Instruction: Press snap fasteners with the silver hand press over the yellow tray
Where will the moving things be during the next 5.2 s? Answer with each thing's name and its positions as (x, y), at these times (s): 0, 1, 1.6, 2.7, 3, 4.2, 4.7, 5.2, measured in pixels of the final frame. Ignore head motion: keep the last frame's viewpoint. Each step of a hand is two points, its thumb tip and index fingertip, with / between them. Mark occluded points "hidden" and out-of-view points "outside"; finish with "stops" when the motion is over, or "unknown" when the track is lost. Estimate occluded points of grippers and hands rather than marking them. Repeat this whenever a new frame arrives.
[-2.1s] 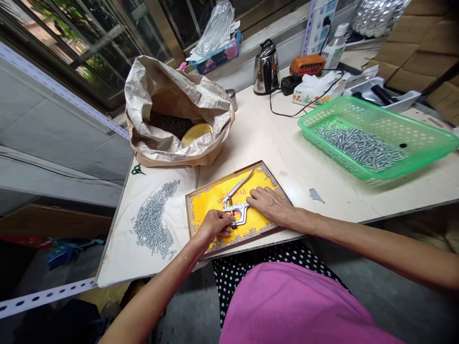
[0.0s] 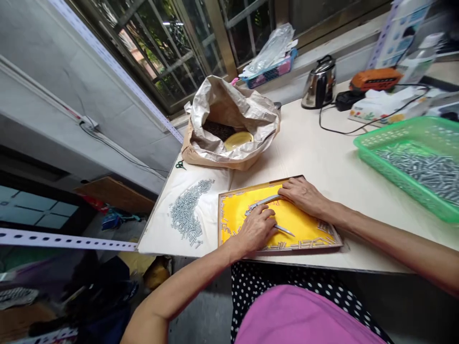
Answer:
silver hand press pliers: (267, 206) (262, 219) (261, 219) (264, 216) (266, 216) (270, 228) (272, 226) (270, 223)
left hand: (282, 231)/(280, 229) (209, 195)/(210, 195) (207, 195)/(210, 198) (251, 223)/(248, 227) (256, 225)/(254, 228) (262, 237)/(257, 241) (259, 234)/(258, 238) (255, 229)/(254, 232)
right hand: (283, 195)/(284, 198) (287, 197)/(283, 199) (285, 196)/(284, 200) (287, 194)/(284, 195) (287, 192)/(284, 194) (284, 234)/(274, 205) (283, 220)/(278, 204) (289, 201)/(288, 204)

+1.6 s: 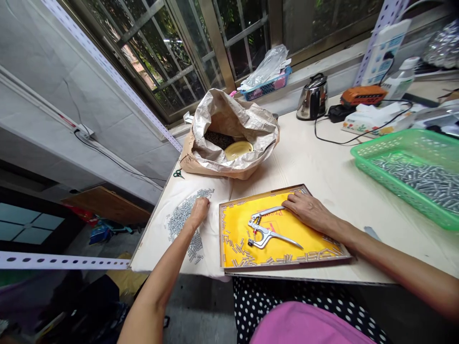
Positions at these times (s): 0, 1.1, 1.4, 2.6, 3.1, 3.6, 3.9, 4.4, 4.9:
silver hand press pliers: (265, 229) (268, 227) (270, 227) (276, 239) (277, 238) (274, 234) (277, 231) (276, 234) (276, 236)
left hand: (207, 205)/(210, 207) (255, 234)/(252, 239) (260, 236)/(257, 239) (267, 250)/(262, 253) (264, 246)/(262, 250) (260, 240)/(258, 244) (265, 242)/(260, 247) (267, 249)/(266, 252) (272, 252)/(267, 254)
right hand: (288, 206)/(287, 209) (291, 203)/(287, 204) (290, 201)/(287, 203) (290, 246)/(279, 215) (288, 231)/(282, 213) (293, 211)/(292, 214) (292, 206)/(291, 209) (289, 209)/(289, 211) (290, 210)/(288, 212)

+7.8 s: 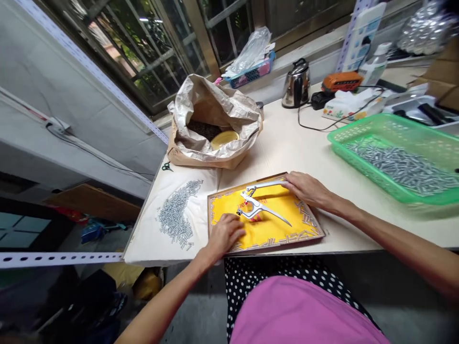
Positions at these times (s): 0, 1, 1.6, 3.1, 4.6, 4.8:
silver hand press pliers: (257, 202) (252, 217) (252, 209) (251, 214) (261, 209) (262, 205)
left hand: (244, 231)/(243, 229) (197, 195)/(198, 198) (243, 221)/(240, 225) (247, 228)/(244, 230) (260, 212)/(259, 211) (260, 213)/(260, 201)
right hand: (282, 183)/(286, 188) (264, 211)/(266, 209) (267, 216)/(264, 220) (264, 219)/(263, 219) (268, 208)/(267, 210) (266, 212)/(265, 200)

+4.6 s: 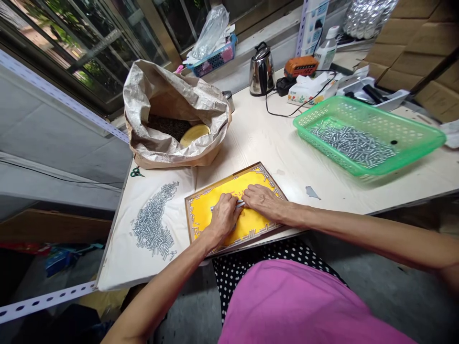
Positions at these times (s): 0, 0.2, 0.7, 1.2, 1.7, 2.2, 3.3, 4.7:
silver hand press pliers: (240, 204) (241, 201) (228, 205) (228, 212) (227, 211) (234, 205) (236, 203) (238, 206)
left hand: (239, 208)/(238, 207) (240, 209)/(239, 197) (251, 220)/(253, 221) (166, 204)/(170, 203) (166, 201)/(169, 202) (223, 219)/(225, 222) (234, 217)/(231, 223) (231, 217)/(228, 222)
right hand: (246, 203)/(246, 205) (245, 207)/(243, 195) (245, 183)/(246, 186) (242, 219)/(242, 216) (242, 215)/(243, 217) (252, 207)/(252, 211) (254, 206)/(254, 208) (251, 211)/(249, 192)

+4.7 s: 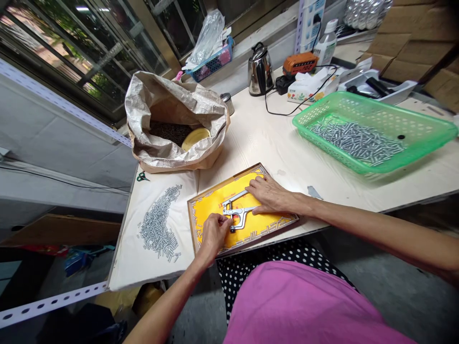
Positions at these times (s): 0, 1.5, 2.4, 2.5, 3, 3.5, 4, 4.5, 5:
silver hand press pliers: (239, 207) (233, 217) (229, 215) (230, 212) (236, 207) (236, 209) (237, 210) (238, 210) (246, 207)
left hand: (232, 219)/(229, 223) (224, 213)/(227, 209) (164, 212)/(167, 213) (169, 208)/(170, 208) (230, 219)/(228, 223) (232, 223)/(230, 228) (237, 224)/(231, 229) (233, 223)/(230, 231) (252, 213)/(249, 195)
right hand: (252, 212)/(250, 193) (241, 198)/(246, 197) (245, 221)/(246, 224) (248, 218)/(249, 222) (257, 212)/(254, 217) (256, 212)/(253, 215) (252, 217)/(245, 196) (253, 214)/(249, 192) (258, 214)/(253, 196)

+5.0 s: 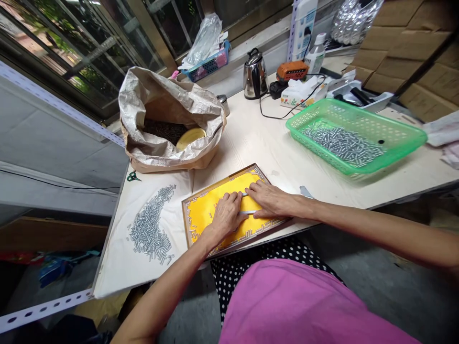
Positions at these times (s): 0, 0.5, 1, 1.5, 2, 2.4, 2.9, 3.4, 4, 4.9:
silver hand press pliers: (242, 207) (243, 207) (236, 208) (226, 209) (231, 197) (233, 213) stops
left hand: (248, 213)/(244, 195) (249, 206)/(244, 206) (236, 202)/(235, 195) (218, 194)/(219, 192) (195, 212)/(197, 208) (168, 203)/(170, 204) (168, 201)/(171, 201) (191, 209)/(194, 209) (212, 220)/(213, 222) (234, 226)/(226, 233)
right hand: (253, 214)/(248, 196) (251, 206)/(251, 203) (248, 213)/(247, 209) (247, 209)/(240, 214) (250, 199)/(252, 203) (251, 216)/(251, 221) (251, 216)/(254, 218) (253, 213)/(253, 218) (253, 214)/(251, 218) (248, 216)/(247, 211)

